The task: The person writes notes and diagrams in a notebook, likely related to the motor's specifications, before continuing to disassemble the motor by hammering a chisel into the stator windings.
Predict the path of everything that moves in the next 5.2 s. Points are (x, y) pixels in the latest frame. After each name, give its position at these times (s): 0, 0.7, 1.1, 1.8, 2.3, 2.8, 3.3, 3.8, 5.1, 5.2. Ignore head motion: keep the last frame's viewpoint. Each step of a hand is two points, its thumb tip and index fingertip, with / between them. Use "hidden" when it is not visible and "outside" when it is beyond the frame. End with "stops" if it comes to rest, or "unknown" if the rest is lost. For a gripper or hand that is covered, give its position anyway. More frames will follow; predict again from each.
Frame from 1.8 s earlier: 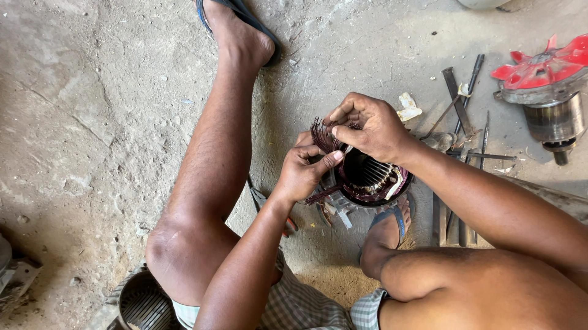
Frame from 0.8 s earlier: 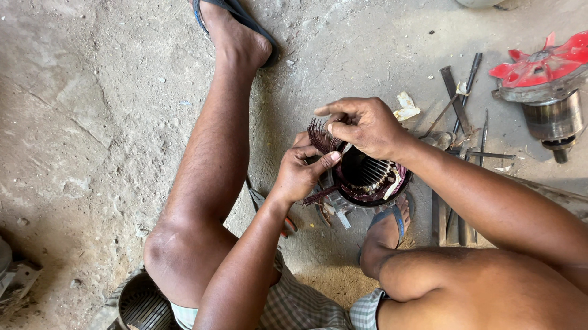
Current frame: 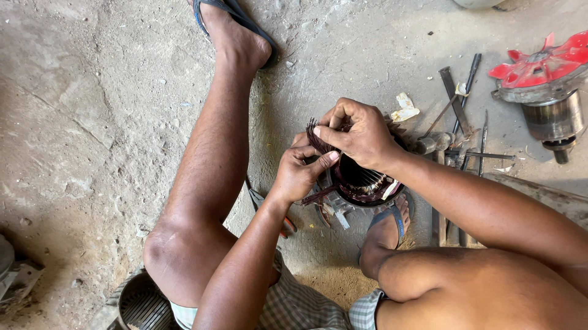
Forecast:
left hand: (339, 154)/(332, 159) (338, 155)/(330, 162) (339, 155)/(330, 163) (337, 155)/(333, 159) (338, 161)/(333, 164) (336, 157)/(333, 158) (336, 156)/(335, 155) (325, 147)/(328, 150) stops
right hand: (318, 130)/(333, 129) (332, 127)/(319, 117) (332, 130)/(326, 124) (340, 145)/(339, 139) (314, 146)/(303, 141) (339, 125)/(328, 113) (326, 127)/(319, 113) (344, 128)/(320, 112) (322, 129)/(320, 114) (322, 127)/(320, 115)

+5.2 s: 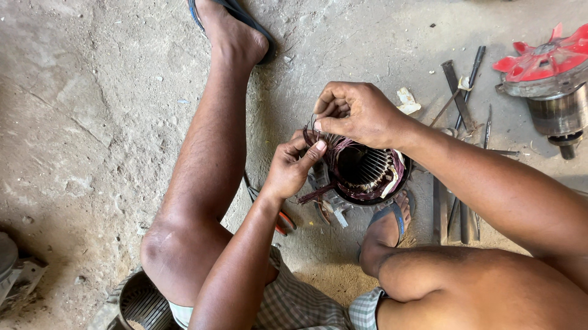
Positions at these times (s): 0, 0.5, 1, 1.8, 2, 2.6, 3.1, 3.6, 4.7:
left hand: (322, 145)/(325, 150) (324, 145)/(325, 151) (324, 145)/(325, 151) (326, 145)/(328, 146) (322, 146)/(324, 139) (323, 145)/(321, 146) (322, 144)/(322, 145) (315, 141)/(320, 155) (311, 141)/(321, 149)
right hand: (319, 124)/(317, 111) (327, 125)/(320, 122) (325, 124)/(317, 111) (322, 129)/(320, 127) (334, 127)/(334, 123) (316, 132)/(314, 117) (317, 125)/(317, 127) (323, 125)/(309, 118) (322, 123)/(310, 120)

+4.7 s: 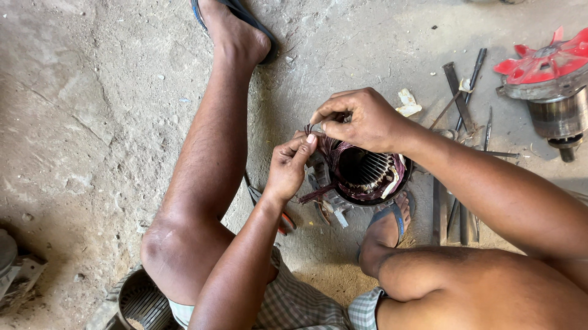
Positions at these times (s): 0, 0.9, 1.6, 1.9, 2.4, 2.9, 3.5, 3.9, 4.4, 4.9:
motor stator with copper windings: (369, 166) (368, 166) (368, 167) (367, 167) (367, 167) (367, 167) (368, 167) (367, 166) (365, 169) (384, 174)
left hand: (312, 140)/(322, 149) (314, 140)/(323, 146) (315, 140)/(324, 143) (316, 139)/(324, 144) (319, 139)/(325, 144) (320, 139)/(327, 142) (316, 140)/(325, 142) (315, 139)/(328, 147) (323, 145)/(328, 149) (366, 153)/(360, 143)
right hand: (323, 123)/(311, 119) (326, 127)/(320, 117) (326, 126)/(315, 118) (328, 127)/(320, 124) (317, 124)/(320, 116) (323, 121)/(316, 108) (324, 122)/(313, 120) (326, 121)/(316, 122) (336, 122)/(325, 112) (519, 172)/(529, 156)

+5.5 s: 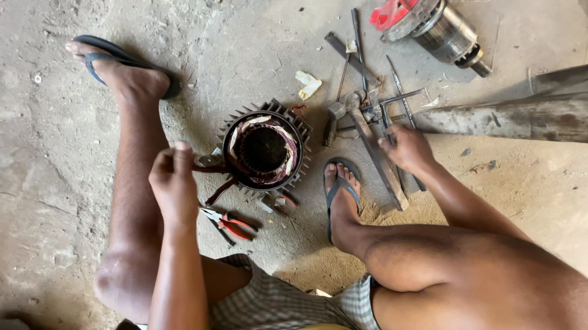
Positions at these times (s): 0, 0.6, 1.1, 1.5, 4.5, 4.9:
steel chisel: hidden (380, 103) (369, 56) (231, 123) (293, 132) (295, 142)
left hand: (182, 140)/(190, 157) (244, 185)/(221, 169) (248, 168)/(232, 139) (242, 127)/(239, 118) (276, 146)/(270, 146) (276, 154)/(270, 154)
right hand: (381, 147)/(388, 138) (374, 109)/(381, 91) (393, 62)/(388, 51) (330, 109)/(341, 104) unknown

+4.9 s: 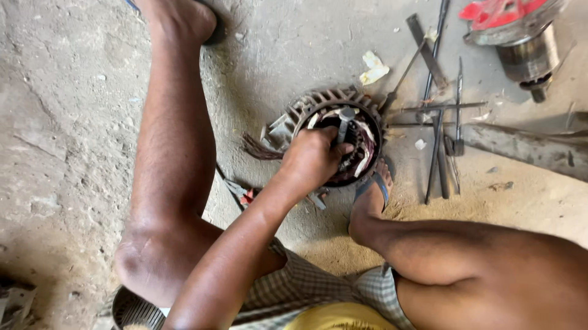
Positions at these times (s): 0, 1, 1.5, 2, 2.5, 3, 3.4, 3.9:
motor stator with copper windings: (338, 138) (338, 138) (335, 146) (328, 141) (341, 132) (330, 125) (337, 129) (336, 122)
steel chisel: (343, 128) (373, 108) (390, 138) (402, 159) stops
left hand: (348, 148)/(337, 145) (420, 129)/(404, 123) (328, 200)/(319, 174) (332, 180)/(315, 175) (324, 145)/(328, 120) (324, 175)/(322, 160) (329, 172)/(331, 138) (334, 169)/(335, 117)

